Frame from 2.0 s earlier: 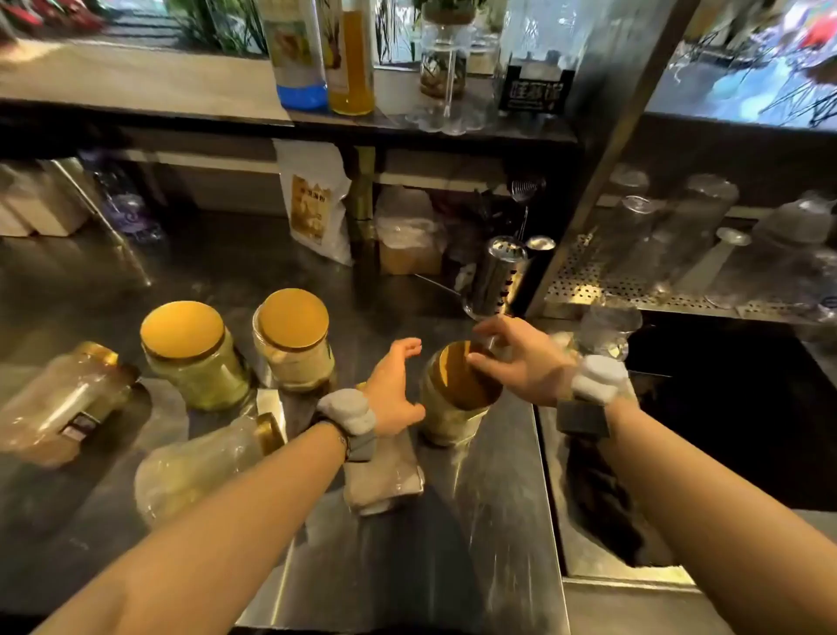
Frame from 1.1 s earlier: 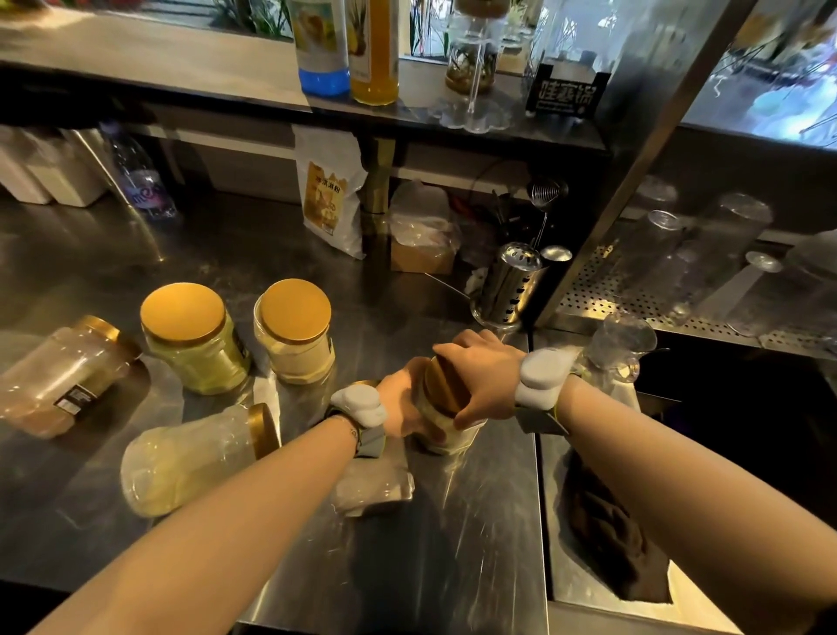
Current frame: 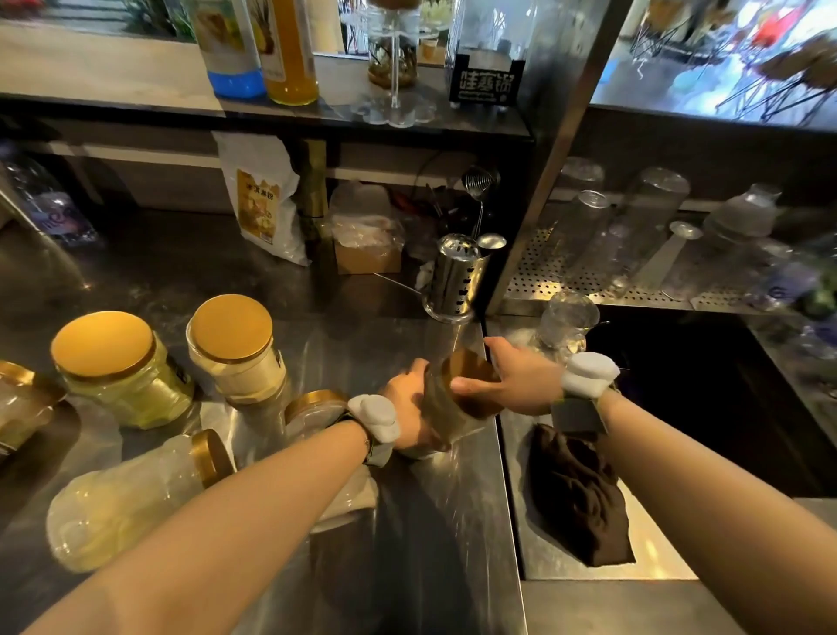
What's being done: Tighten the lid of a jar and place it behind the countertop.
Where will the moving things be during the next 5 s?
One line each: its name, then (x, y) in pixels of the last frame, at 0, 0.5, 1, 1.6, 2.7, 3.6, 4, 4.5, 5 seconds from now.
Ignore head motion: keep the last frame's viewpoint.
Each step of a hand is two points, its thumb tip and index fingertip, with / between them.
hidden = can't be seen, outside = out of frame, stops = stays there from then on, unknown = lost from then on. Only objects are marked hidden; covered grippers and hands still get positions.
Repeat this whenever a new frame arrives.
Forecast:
left hand: (457, 431)/(435, 374) (428, 432)/(426, 384) (421, 431)/(424, 378) (416, 417)/(419, 363) (416, 429)/(417, 363) (401, 449)/(399, 412) (418, 434)/(419, 369) (423, 448)/(413, 380) (424, 440)/(419, 368)
right hand: (447, 382)/(478, 344) (465, 435)/(442, 355) (482, 425)/(430, 368) (472, 450)/(441, 345) (476, 444)/(435, 352) (460, 429)/(452, 341) (465, 437)/(448, 345) (470, 435)/(445, 347) (475, 436)/(441, 351)

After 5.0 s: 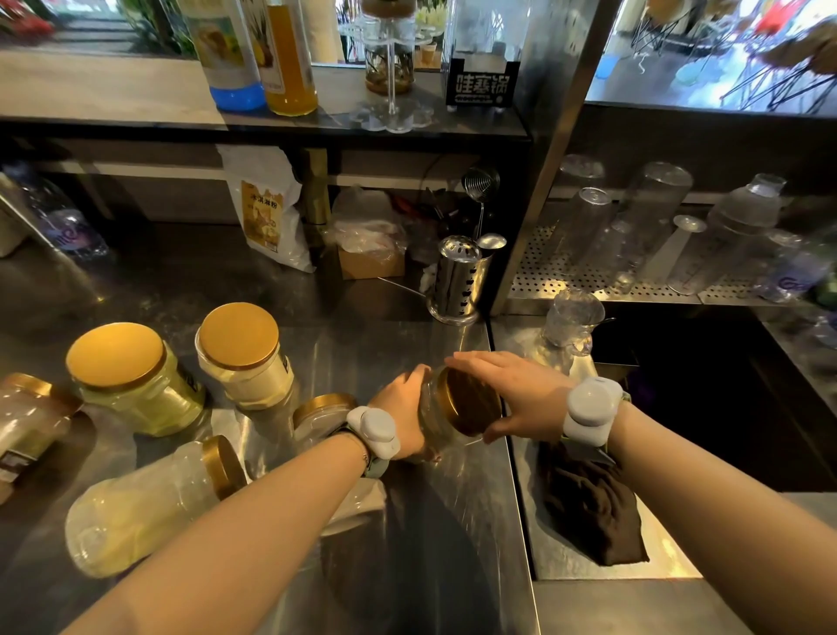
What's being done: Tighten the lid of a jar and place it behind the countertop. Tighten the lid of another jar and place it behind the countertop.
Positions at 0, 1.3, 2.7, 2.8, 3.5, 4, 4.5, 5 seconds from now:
gold-lidded jar of pale powder: (452, 408) (436, 404) (417, 349) (414, 338) (404, 291) stops
left hand: (431, 442)/(424, 370) (440, 438)/(416, 374) (399, 340)/(388, 357) (401, 320)/(383, 345) (389, 326)/(381, 311) (386, 324)/(383, 306) (344, 377)/(332, 356) (323, 441)/(298, 462)
right hand: (481, 437)/(444, 352) (429, 405)/(431, 344) (427, 347)/(437, 363) (425, 334)/(435, 356) (410, 334)/(421, 311) (411, 335)/(418, 305) (380, 401)/(385, 374) (361, 452)/(359, 482)

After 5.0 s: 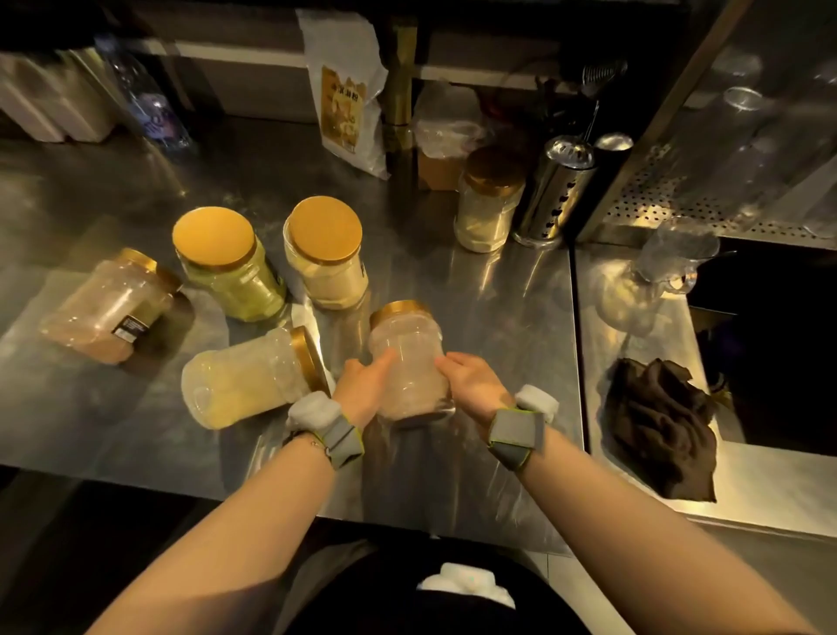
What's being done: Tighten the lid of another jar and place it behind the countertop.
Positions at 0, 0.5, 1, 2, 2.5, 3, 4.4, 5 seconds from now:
gold-lidded jar of pinkish-white powder: (409, 361) (421, 346) (466, 311) (482, 322) (484, 323) (483, 323) (478, 318) (476, 316)
left hand: (402, 342)/(372, 361) (452, 350)/(421, 336) (467, 355)/(447, 283) (469, 352)/(461, 290) (469, 354)/(465, 292) (467, 353)/(467, 292) (464, 357)/(458, 290) (461, 360)/(451, 284)
right hand: (437, 358)/(434, 385) (455, 363)/(451, 336) (492, 343)/(481, 235) (514, 377)/(478, 265) (489, 354)/(493, 263) (494, 353)/(497, 274) (495, 347)/(481, 263) (472, 337)/(477, 258)

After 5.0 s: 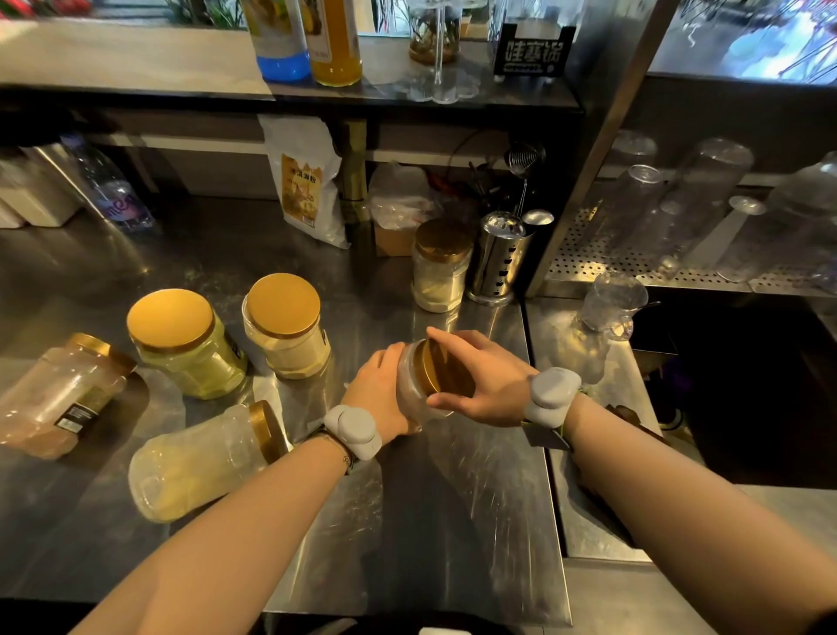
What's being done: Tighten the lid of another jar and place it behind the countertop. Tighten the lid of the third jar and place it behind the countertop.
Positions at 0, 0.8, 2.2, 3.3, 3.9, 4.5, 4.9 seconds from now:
gold-lidded jar of pinkish-white powder: (432, 380) (384, 373) (378, 266) stops
gold-lidded jar of cream powder: (286, 325) (286, 325) (286, 325) (286, 325) (282, 323) (299, 329) (351, 343)
left hand: (424, 422)/(409, 348) (400, 415)/(348, 359) (376, 322)/(352, 289) (307, 380)/(295, 367) (292, 367)/(260, 318) (312, 367)/(290, 306) (340, 365)/(342, 313)
right hand: (428, 401)/(429, 324) (420, 407)/(416, 399) (391, 315)/(398, 289) (311, 308)/(337, 286) (263, 337)/(273, 266) (311, 343)/(268, 286) (373, 354)/(316, 298)

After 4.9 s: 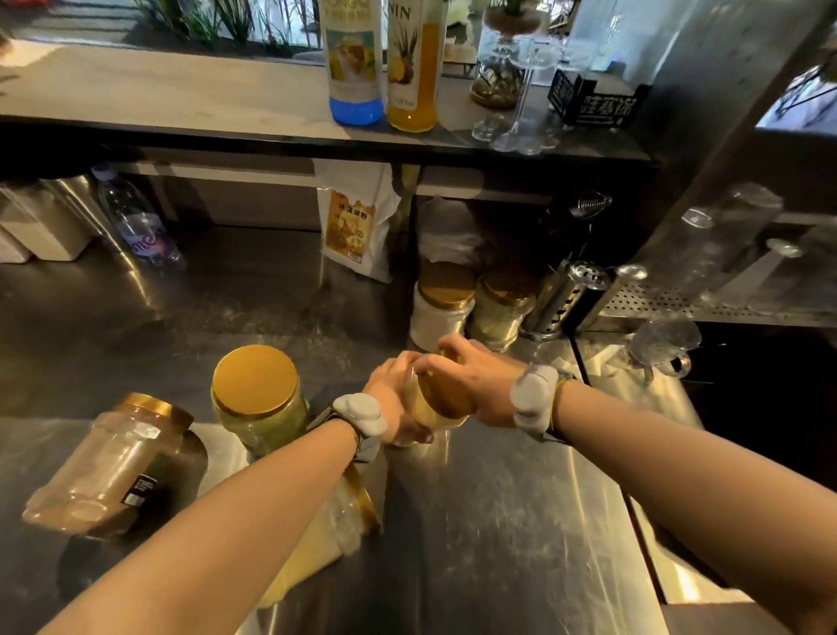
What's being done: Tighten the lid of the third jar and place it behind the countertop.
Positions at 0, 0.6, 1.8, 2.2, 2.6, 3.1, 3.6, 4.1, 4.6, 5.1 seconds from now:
gold-lidded jar of cream powder: (437, 395) (462, 402) (462, 402) (460, 402) (461, 401) (463, 403) (463, 402) (458, 399) (405, 398) (397, 400)
left hand: (426, 420)/(418, 362) (454, 445)/(451, 372) (442, 435)/(441, 371) (445, 436)/(441, 370) (442, 436)/(440, 366) (439, 439)/(437, 369) (442, 440)/(442, 368) (438, 434)/(437, 364) (410, 445)/(383, 370) (394, 440)/(360, 407)
right hand: (471, 411)/(414, 356) (450, 394)/(475, 367) (479, 436)/(462, 353) (482, 447)/(459, 353) (469, 437)/(469, 346) (473, 442)/(468, 348) (473, 439)/(467, 348) (454, 412)/(461, 348) (458, 402)/(455, 402) (440, 441)/(426, 422)

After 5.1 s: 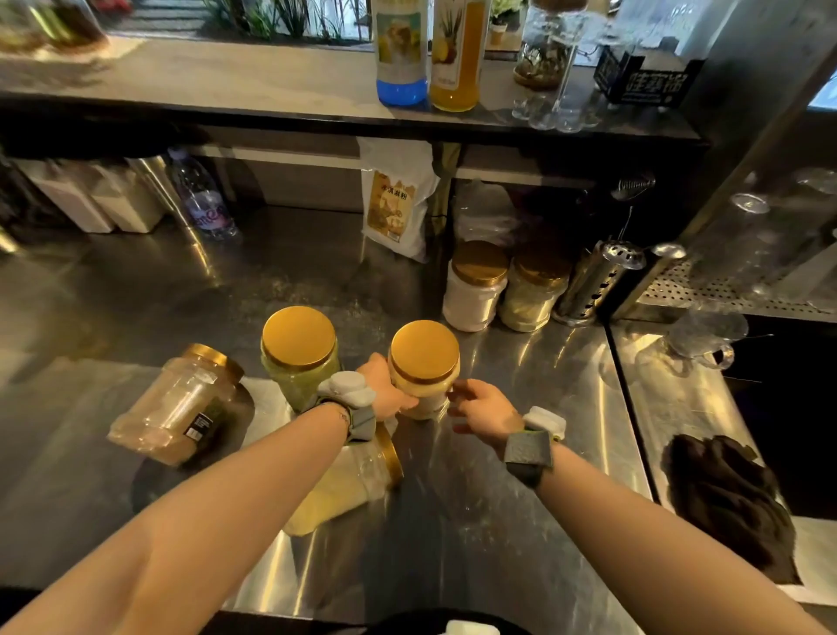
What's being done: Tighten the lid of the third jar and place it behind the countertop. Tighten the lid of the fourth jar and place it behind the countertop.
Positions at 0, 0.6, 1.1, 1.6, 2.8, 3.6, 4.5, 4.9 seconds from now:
gold-lidded jar of cream powder: (422, 367) (403, 317) (407, 287) (412, 280) stops
gold-lidded jar of green powder: (301, 354) (301, 354) (301, 354) (301, 354) (301, 354) (285, 359) (305, 348) (313, 354)
left hand: (418, 402)/(388, 372) (379, 344)/(364, 330) (382, 317)/(373, 299) (395, 291)/(388, 282) (364, 273)/(361, 246) (283, 394)/(270, 345) (312, 394)/(305, 329) (303, 402)/(312, 339)
right hand: (461, 406)/(449, 389) (422, 362)/(424, 333) (419, 328)/(429, 302) (419, 323)/(433, 295) (384, 313)/(387, 290) (265, 334)/(313, 295) (284, 359)/(306, 297) (311, 375)/(296, 308)

